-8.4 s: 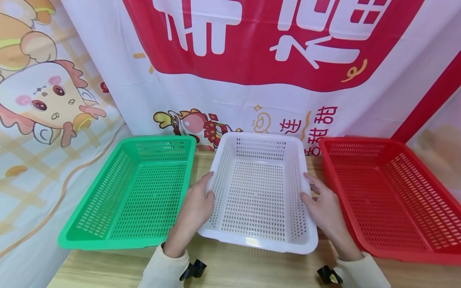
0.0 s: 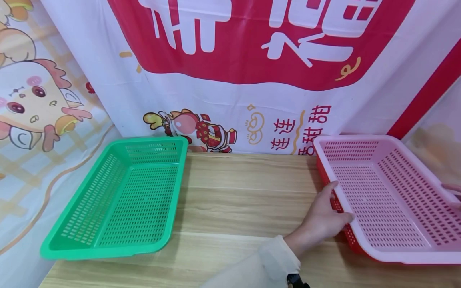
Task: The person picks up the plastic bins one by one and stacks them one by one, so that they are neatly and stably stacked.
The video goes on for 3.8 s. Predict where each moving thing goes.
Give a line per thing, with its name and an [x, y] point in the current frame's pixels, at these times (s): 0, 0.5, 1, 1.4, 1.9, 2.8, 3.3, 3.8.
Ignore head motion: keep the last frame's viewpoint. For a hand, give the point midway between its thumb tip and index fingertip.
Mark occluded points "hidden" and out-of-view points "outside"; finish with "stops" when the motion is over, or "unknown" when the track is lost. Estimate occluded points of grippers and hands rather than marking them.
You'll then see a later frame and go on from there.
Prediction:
white plastic basket: [385, 198] [379, 197] [358, 198] [336, 196] [311, 195] [276, 191] [269, 189] [269, 188]
red plastic basket: [351, 238] [344, 238] [323, 244] [336, 256] [315, 254] [278, 249] [271, 246] [271, 246]
left hand: [342, 197] [333, 195] [310, 193] [286, 192] [258, 192] [222, 188] [215, 185] [215, 183]

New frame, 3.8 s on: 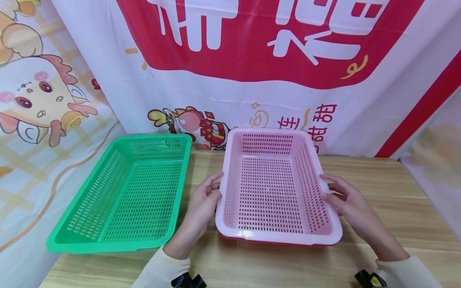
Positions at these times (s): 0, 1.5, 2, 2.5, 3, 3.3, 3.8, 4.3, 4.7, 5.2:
left hand: [219, 181] [218, 183] [215, 185] [202, 186] [181, 183] [160, 179] [127, 170] [98, 165] [81, 165] [80, 167]
right hand: [316, 182] [317, 184] [322, 183] [316, 180] [291, 170] [267, 164] [240, 153] [218, 152] [201, 157] [191, 162]

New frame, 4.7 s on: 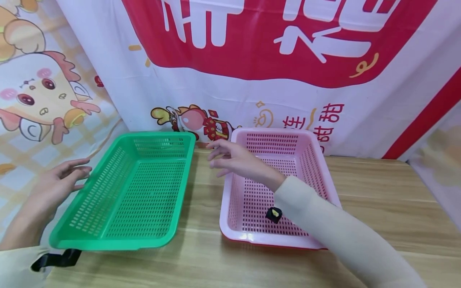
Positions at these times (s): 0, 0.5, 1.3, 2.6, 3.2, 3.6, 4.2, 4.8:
green plastic basket: [135, 190] [135, 190] [135, 190] [135, 191] [134, 187] [134, 183] [137, 175] [148, 170]
left hand: [84, 163] [82, 165] [83, 171] [85, 178] [83, 176] [83, 172] [82, 164] [89, 157]
right hand: [204, 156] [194, 162] [188, 166] [185, 167] [185, 165] [186, 158] [192, 148] [206, 139]

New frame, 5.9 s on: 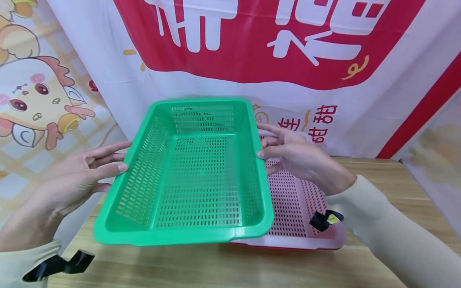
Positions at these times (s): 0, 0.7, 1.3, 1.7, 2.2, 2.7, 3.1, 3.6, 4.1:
green plastic basket: [193, 172] [239, 178] [268, 176] [274, 172] [276, 175] [275, 179] [274, 182] [274, 185] hidden
left hand: [127, 154] [174, 154] [203, 152] [210, 150] [215, 152] [218, 158] [219, 162] [220, 165] unknown
right hand: [251, 137] [298, 145] [327, 144] [330, 143] [329, 147] [323, 155] [321, 159] [319, 161] unknown

